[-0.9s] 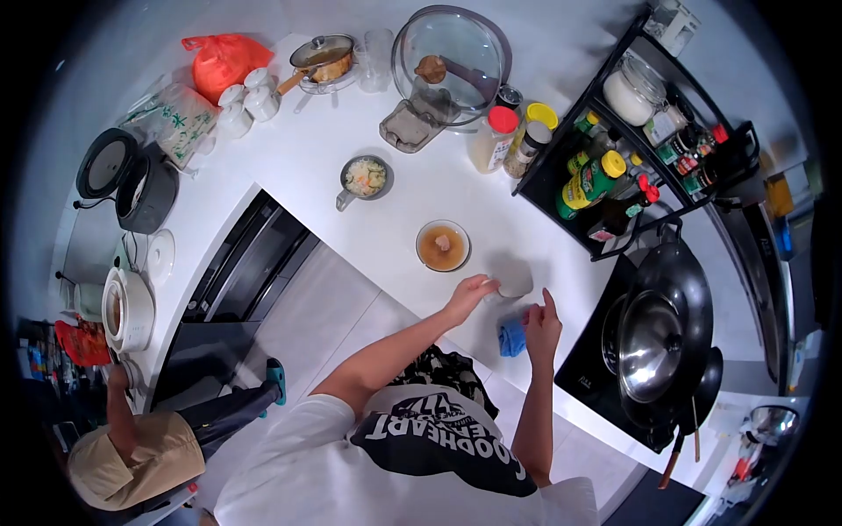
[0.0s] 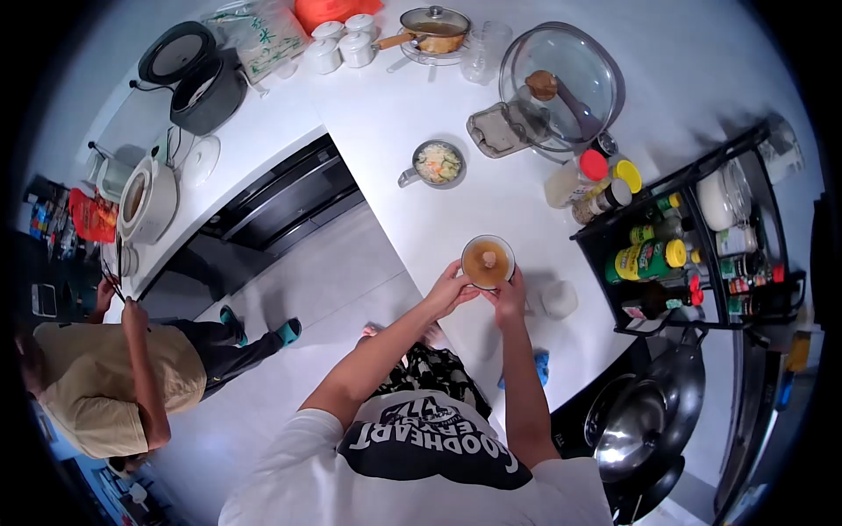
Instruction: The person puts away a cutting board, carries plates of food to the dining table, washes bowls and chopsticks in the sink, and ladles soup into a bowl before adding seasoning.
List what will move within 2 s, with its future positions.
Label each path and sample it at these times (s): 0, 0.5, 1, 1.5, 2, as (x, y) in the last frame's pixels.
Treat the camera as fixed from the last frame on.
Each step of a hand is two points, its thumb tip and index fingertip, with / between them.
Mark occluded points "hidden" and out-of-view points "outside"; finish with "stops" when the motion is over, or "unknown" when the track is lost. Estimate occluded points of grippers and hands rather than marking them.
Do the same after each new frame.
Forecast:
white bowl of soup: (488, 262) (402, 257) (214, 272) (150, 274) (125, 268)
left hand: (472, 277)/(470, 261) (391, 280)/(387, 261) (221, 295)/(217, 281) (157, 294)/(155, 284) (128, 288)/(132, 286)
right hand: (495, 274)/(503, 258) (421, 274)/(430, 246) (234, 284)/(238, 250) (160, 240)/(164, 233) (141, 207)/(144, 203)

